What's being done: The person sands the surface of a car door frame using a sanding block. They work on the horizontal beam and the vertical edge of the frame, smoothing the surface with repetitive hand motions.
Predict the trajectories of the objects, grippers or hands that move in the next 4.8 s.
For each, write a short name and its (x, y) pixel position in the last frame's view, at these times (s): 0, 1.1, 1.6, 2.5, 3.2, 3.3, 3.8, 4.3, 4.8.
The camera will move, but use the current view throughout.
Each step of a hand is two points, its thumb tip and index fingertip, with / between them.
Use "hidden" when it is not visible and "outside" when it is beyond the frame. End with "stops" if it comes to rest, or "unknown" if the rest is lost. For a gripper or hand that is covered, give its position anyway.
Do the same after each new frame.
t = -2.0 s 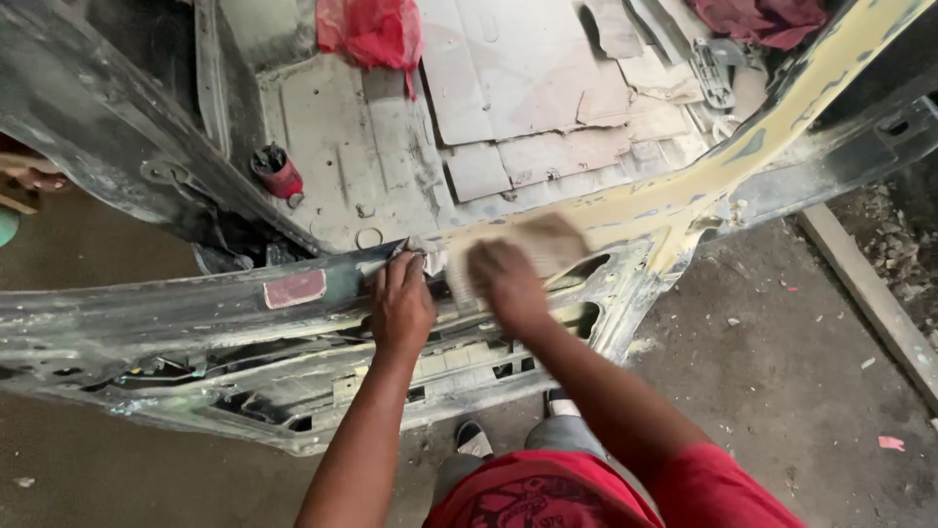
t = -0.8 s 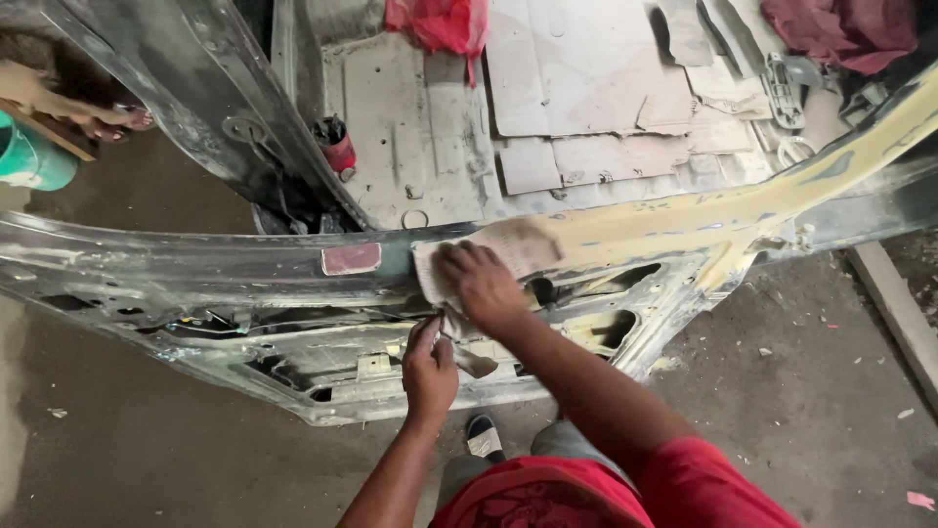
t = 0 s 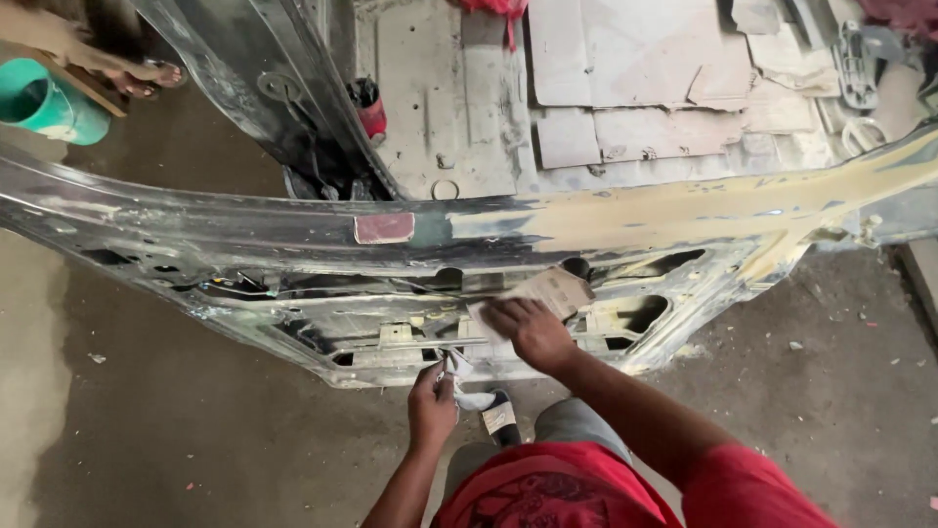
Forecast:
small maroon sanding block: (384, 227) (380, 227) (584, 237) hidden (710, 205) (737, 207) (726, 213) (727, 227) (698, 229)
crumpled white rag: (463, 381) (476, 339) (461, 318) (535, 217) (533, 211) (533, 214) (536, 217) (533, 217) (542, 212)
left hand: (450, 379)/(449, 363) (463, 323)/(471, 318) (450, 316)/(448, 303) (526, 237)/(531, 215) (528, 238)/(532, 218) (528, 238)/(531, 216) (529, 240)/(535, 220) (525, 238)/(532, 217) (533, 236)/(540, 214)
right hand: (511, 333)/(484, 308) (398, 260)/(373, 218) (575, 263)/(576, 223) (567, 273)/(567, 223) (664, 240)/(680, 204) (681, 233)/(712, 198) (666, 232)/(684, 203) (665, 232)/(738, 215) (638, 223)/(704, 226)

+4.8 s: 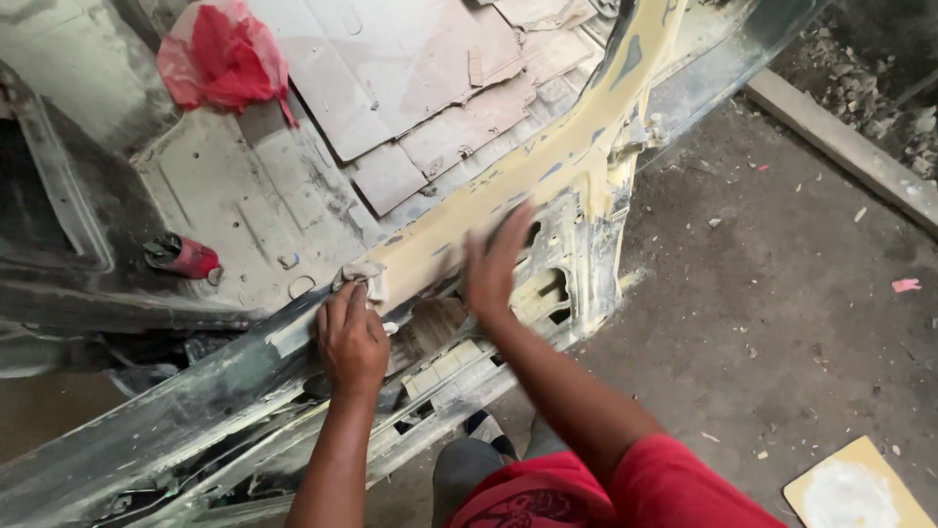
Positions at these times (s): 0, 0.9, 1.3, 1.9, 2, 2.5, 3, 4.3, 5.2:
small maroon sanding block: (520, 214) (521, 227) (521, 234) (462, 250) (418, 270) (407, 286) (390, 292) (425, 264) (561, 164)
crumpled white rag: (363, 280) (367, 278) (356, 298) (352, 432) (392, 411) (412, 392) (425, 384) (449, 341) (422, 252)
left hand: (367, 307)/(362, 283) (367, 314)/(365, 287) (356, 327)/(352, 301) (359, 450)/(341, 434) (400, 440)/(380, 424) (419, 417)/(403, 403) (431, 409)/(412, 394) (452, 366)/(436, 351) (428, 285)/(411, 259)
right hand: (467, 235)/(526, 207) (480, 229)/(537, 215) (476, 277)/(520, 224) (483, 307)/(443, 277) (451, 329)/(405, 296) (453, 323)/(411, 311) (441, 332)/(390, 314) (465, 311)/(421, 295) (577, 228)/(540, 198)

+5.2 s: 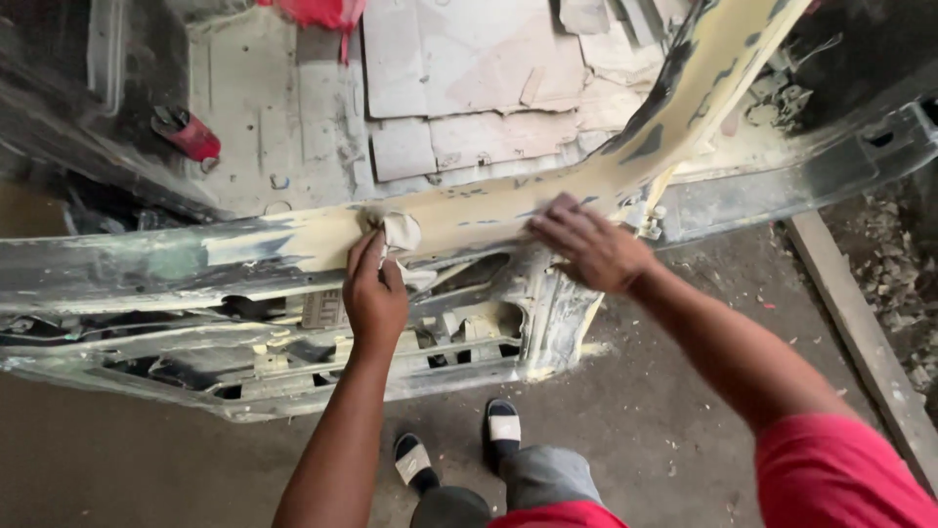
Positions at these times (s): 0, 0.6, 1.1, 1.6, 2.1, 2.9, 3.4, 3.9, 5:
small maroon sanding block: (560, 208) (571, 198) (603, 171) (628, 160) (614, 177) (499, 227) (515, 230) (557, 242) (578, 258)
crumpled white rag: (396, 232) (385, 228) (380, 228) (375, 231) (418, 220) (423, 216) (419, 217) (472, 213) (501, 219)
left hand: (389, 263)/(383, 234) (387, 250)/(390, 230) (377, 254)/(378, 234) (380, 257)/(380, 236) (416, 255)/(420, 225) (423, 254)/(425, 224) (422, 255)/(417, 224) (468, 248)/(471, 220) (509, 251)/(503, 225)
right hand: (552, 272)/(528, 231) (537, 253)/(542, 199) (554, 233)/(571, 182) (594, 230)/(600, 171) (614, 237)/(579, 195) (518, 279)/(489, 244) (539, 273)/(502, 248) (576, 278)/(540, 254) (595, 296)/(574, 267)

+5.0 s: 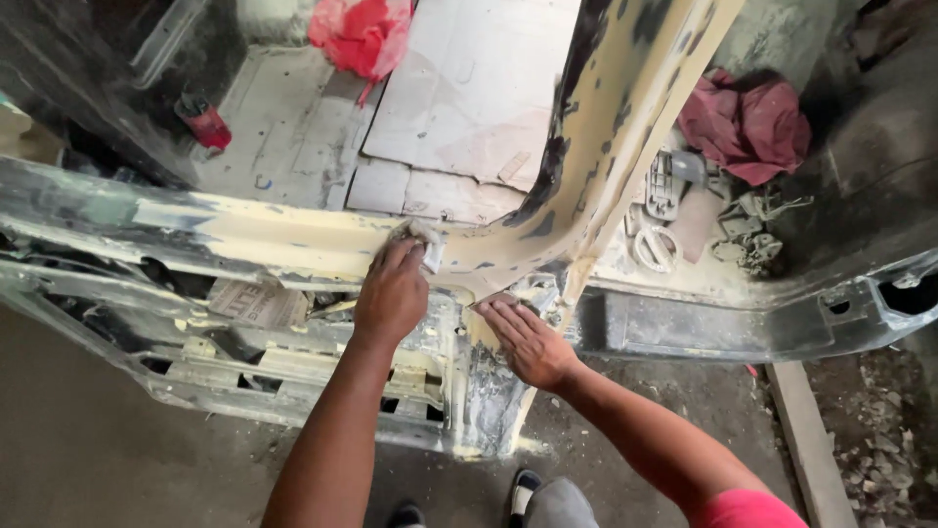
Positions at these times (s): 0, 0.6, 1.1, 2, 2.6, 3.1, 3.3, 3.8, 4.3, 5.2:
small maroon sanding block: (495, 302) (500, 319) (488, 307) (493, 321) (496, 332) (490, 299) (496, 326) (494, 308) (496, 333) (495, 311)
left hand: (417, 273)/(419, 249) (418, 277)/(419, 248) (417, 281)/(416, 252) (419, 284)/(416, 253) (423, 285)/(421, 253) (424, 289)/(420, 254) stops
right hand: (504, 344)/(486, 309) (493, 367)/(486, 327) (468, 352)/(472, 307) (460, 367)/(476, 321) (459, 378)/(478, 332) (458, 343)/(479, 300) (464, 368)/(480, 324) (460, 351)/(481, 308) (459, 378)/(480, 333) (456, 352)/(481, 308)

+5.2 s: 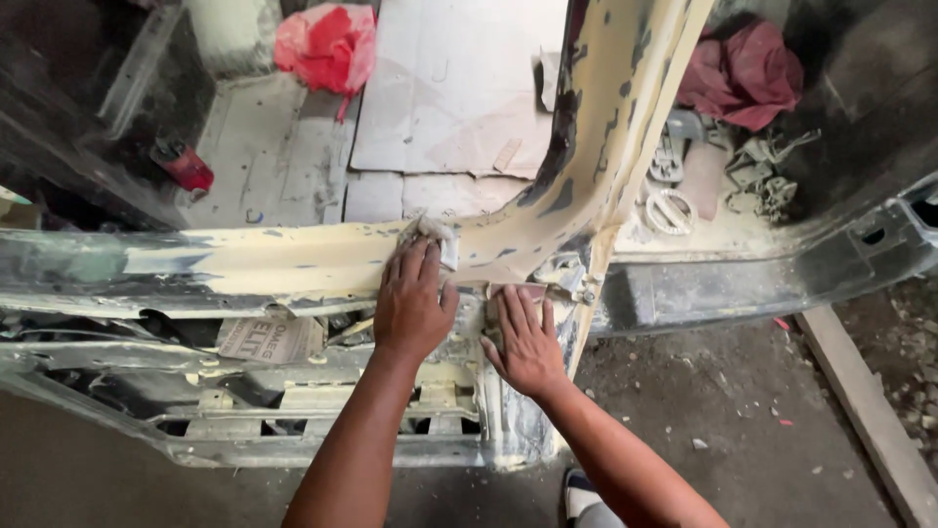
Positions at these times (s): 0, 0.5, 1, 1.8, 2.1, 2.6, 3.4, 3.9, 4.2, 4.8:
small maroon sanding block: (517, 293) (509, 271) (518, 308) (518, 294) (509, 252) (508, 239) (581, 282) (589, 270) (565, 272) (470, 293)
crumpled white rag: (432, 239) (428, 232) (431, 236) (397, 231) (368, 234) (301, 240) (333, 288) (445, 271) (478, 220) (465, 220)
left hand: (448, 280)/(434, 241) (445, 282)/(431, 244) (443, 279)/(432, 241) (393, 268)/(395, 237) (370, 258)/(376, 236) (310, 263)/(312, 241) (371, 285)/(358, 259) (421, 271)/(423, 254) (451, 232)/(457, 216) (487, 298)/(468, 269)
right hand: (484, 343)/(502, 292) (479, 320)/(496, 273) (491, 358)/(504, 310) (491, 347)/(503, 299) (482, 307)/(494, 257) (518, 265)/(492, 246) (592, 293)/(591, 287) (593, 280)/(597, 276) (576, 279)/(578, 274) (486, 287)/(475, 280)

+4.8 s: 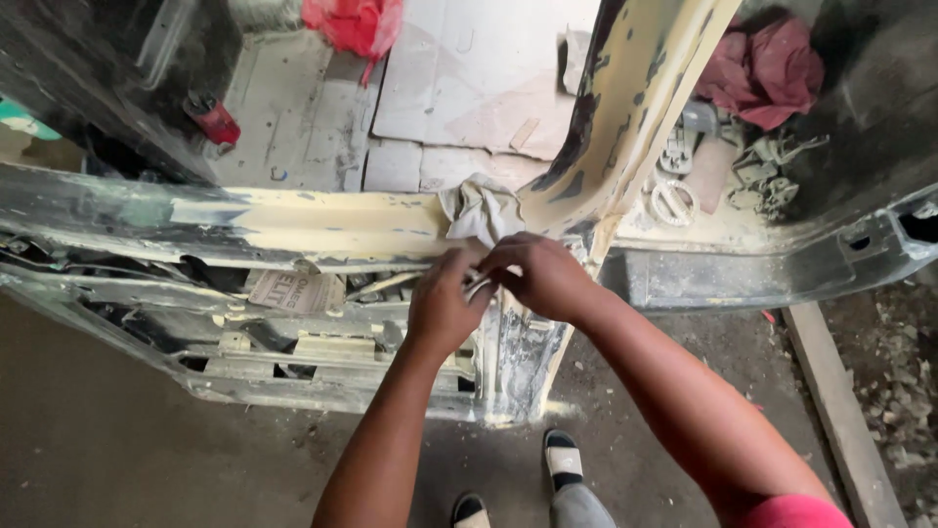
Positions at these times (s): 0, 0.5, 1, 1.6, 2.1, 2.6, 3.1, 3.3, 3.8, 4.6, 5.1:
small maroon sanding block: (478, 279) (485, 292) (505, 271) (509, 281) (508, 284) (511, 263) (510, 274) (509, 290) (509, 273) (500, 302) (517, 279)
crumpled white rag: (481, 210) (493, 201) (494, 194) (495, 187) (494, 195) (489, 190) (496, 189) (496, 198) (491, 200) (487, 205) (492, 196)
left hand: (493, 286)/(478, 257) (495, 298)/(480, 276) (509, 283)/(503, 263) (509, 296)/(506, 278) (505, 297)/(497, 280) (508, 281)/(505, 266) (508, 284)/(505, 268) (503, 291)/(501, 276) (500, 278)/(500, 263) (504, 305)/(502, 294) (521, 295)/(527, 275)
right hand: (493, 275)/(484, 267) (530, 226)/(518, 212) (530, 224)/(525, 217) (532, 218)/(519, 210) (530, 226)/(520, 216) stops

